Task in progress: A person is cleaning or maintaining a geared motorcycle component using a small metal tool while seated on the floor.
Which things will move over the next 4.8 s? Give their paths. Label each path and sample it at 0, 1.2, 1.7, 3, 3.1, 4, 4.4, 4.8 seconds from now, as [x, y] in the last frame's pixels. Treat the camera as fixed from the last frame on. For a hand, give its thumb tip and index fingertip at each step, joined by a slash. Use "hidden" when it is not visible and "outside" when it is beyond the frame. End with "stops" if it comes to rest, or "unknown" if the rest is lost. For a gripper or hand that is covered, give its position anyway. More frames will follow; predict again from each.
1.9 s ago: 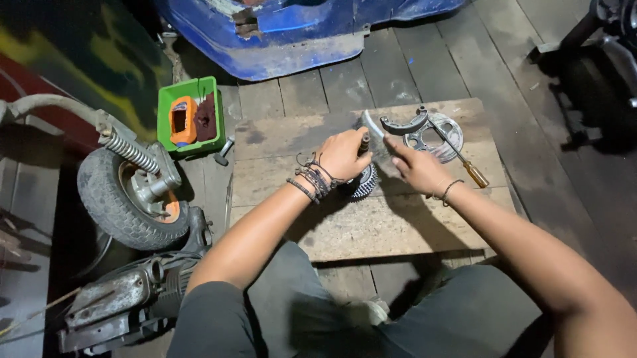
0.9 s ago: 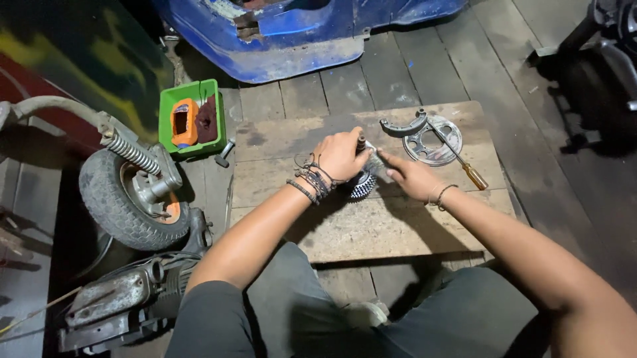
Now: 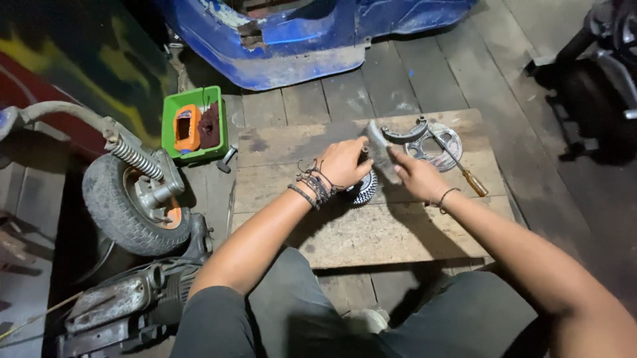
wire brush: [381, 147] [376, 153] [378, 146] [375, 163] [385, 140] [375, 163] [380, 151] [380, 149]
left hand: [371, 161]/[363, 150] [373, 166]/[367, 151] [376, 166]/[371, 153] [369, 155]/[360, 143] [371, 156]/[361, 146] [370, 157]/[361, 146] [371, 157]/[363, 149] [370, 155]/[362, 135]
right hand: [395, 170]/[391, 154] [382, 177]/[373, 155] [392, 169]/[388, 155] [389, 179]/[382, 162] [398, 169]/[392, 148] [386, 178]/[380, 161] [394, 174]/[388, 158] [393, 172]/[386, 154]

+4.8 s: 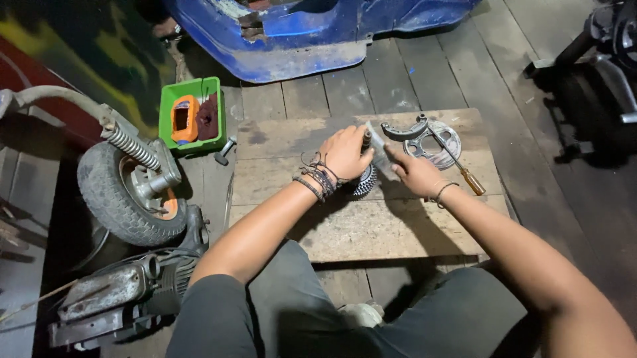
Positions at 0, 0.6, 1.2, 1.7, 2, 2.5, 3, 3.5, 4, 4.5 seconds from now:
wire brush: [380, 147] [374, 151] [382, 143] [376, 154] [376, 156] [378, 145] [374, 156] [384, 140] [374, 154] [376, 159]
left hand: [371, 153]/[363, 132] [370, 153]/[361, 143] [369, 154]/[362, 137] [371, 156]/[364, 137] [371, 156]/[364, 135] [372, 154]/[365, 137] [373, 154]/[365, 141] [373, 157]/[367, 145] [372, 156]/[368, 135] [373, 151]/[363, 137]

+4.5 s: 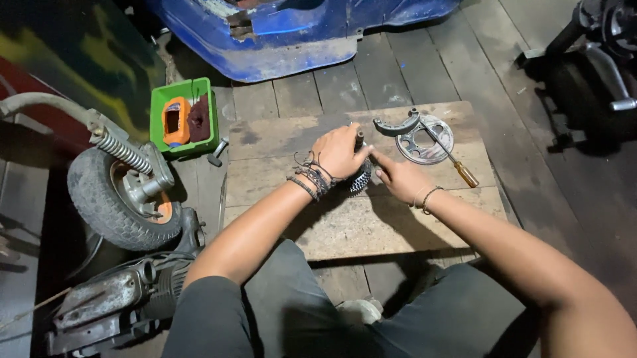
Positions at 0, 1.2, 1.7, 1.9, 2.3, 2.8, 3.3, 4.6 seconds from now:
wire brush: [370, 156] [371, 144] [376, 131] [367, 152] [371, 141] [371, 132] [368, 148] [365, 147]
right hand: [380, 174]/[374, 153] [389, 166]/[380, 144] [390, 160]/[384, 138] [383, 171]/[376, 151] [386, 169]/[379, 148] [385, 166]/[379, 144] [382, 174]/[373, 154] [379, 176]/[371, 152]

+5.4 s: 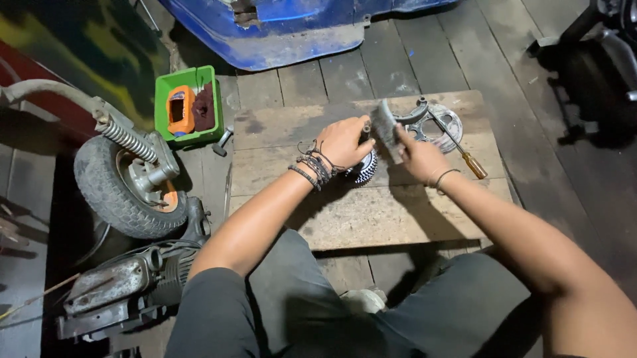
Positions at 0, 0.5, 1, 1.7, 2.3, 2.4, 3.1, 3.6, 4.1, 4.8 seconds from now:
wire brush: [387, 129] [374, 125] [381, 128] [375, 134] [374, 135] [382, 129] [385, 124] [370, 131] [382, 129] [381, 127]
left hand: [373, 143]/[364, 132] [374, 138]/[362, 128] [372, 138]/[363, 127] [371, 139]/[364, 119] [369, 138]/[362, 125] [371, 138]/[363, 126] [369, 134]/[363, 117] [370, 138]/[360, 129] stops
right hand: [402, 153]/[397, 127] [391, 156]/[382, 134] [394, 156]/[388, 136] [388, 161]/[386, 144] [390, 165]/[385, 145] [395, 156]/[392, 137] [399, 154]/[394, 129] [383, 159]/[375, 138] [395, 156]/[389, 136] [395, 154]/[388, 134]

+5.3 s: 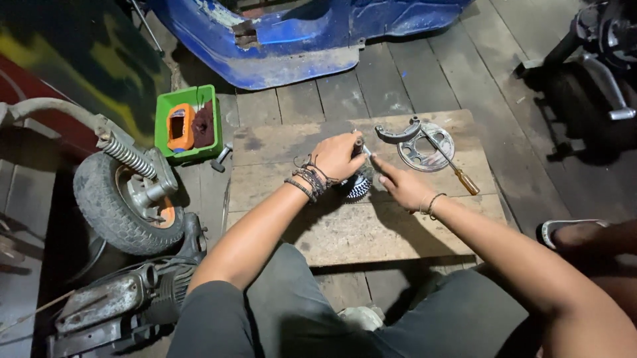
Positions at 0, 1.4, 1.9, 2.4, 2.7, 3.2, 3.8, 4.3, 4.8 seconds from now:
wire brush: [368, 156] [366, 150] [369, 153] [373, 144] [379, 136] [366, 151] [369, 141] [368, 154] [376, 140]
left hand: [365, 155]/[355, 150] [367, 154]/[358, 143] [366, 156]/[358, 140] [368, 158]/[360, 144] [366, 157]/[359, 141] [364, 154]/[359, 137] [367, 157]/[358, 146] stops
right hand: [381, 181]/[372, 160] [379, 179]/[373, 159] [386, 176]/[377, 155] [386, 173]/[381, 152] [392, 167]/[388, 142] [380, 186]/[374, 160] [384, 175]/[376, 150] [386, 184]/[377, 161] [388, 171]/[381, 145]

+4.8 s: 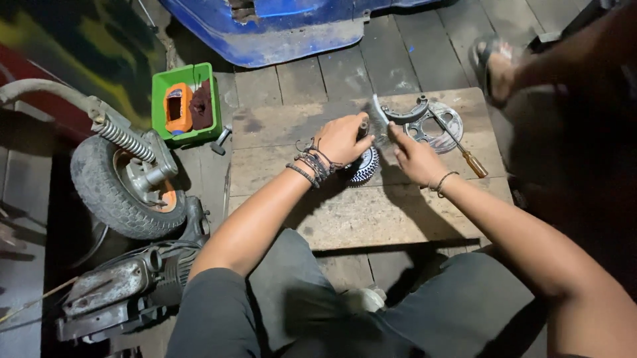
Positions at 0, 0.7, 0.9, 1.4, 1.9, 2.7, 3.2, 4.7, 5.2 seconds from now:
wire brush: [382, 121] [373, 126] [379, 128] [378, 127] [378, 135] [382, 122] [375, 135] [382, 125] [375, 138]
right hand: [394, 154]/[387, 127] [386, 159]/[382, 140] [396, 159]/[388, 135] [391, 156]/[387, 136] [395, 156]/[389, 140] [397, 151]/[390, 128] [391, 160]/[382, 139] [394, 154]/[392, 135] [391, 168]/[382, 148]

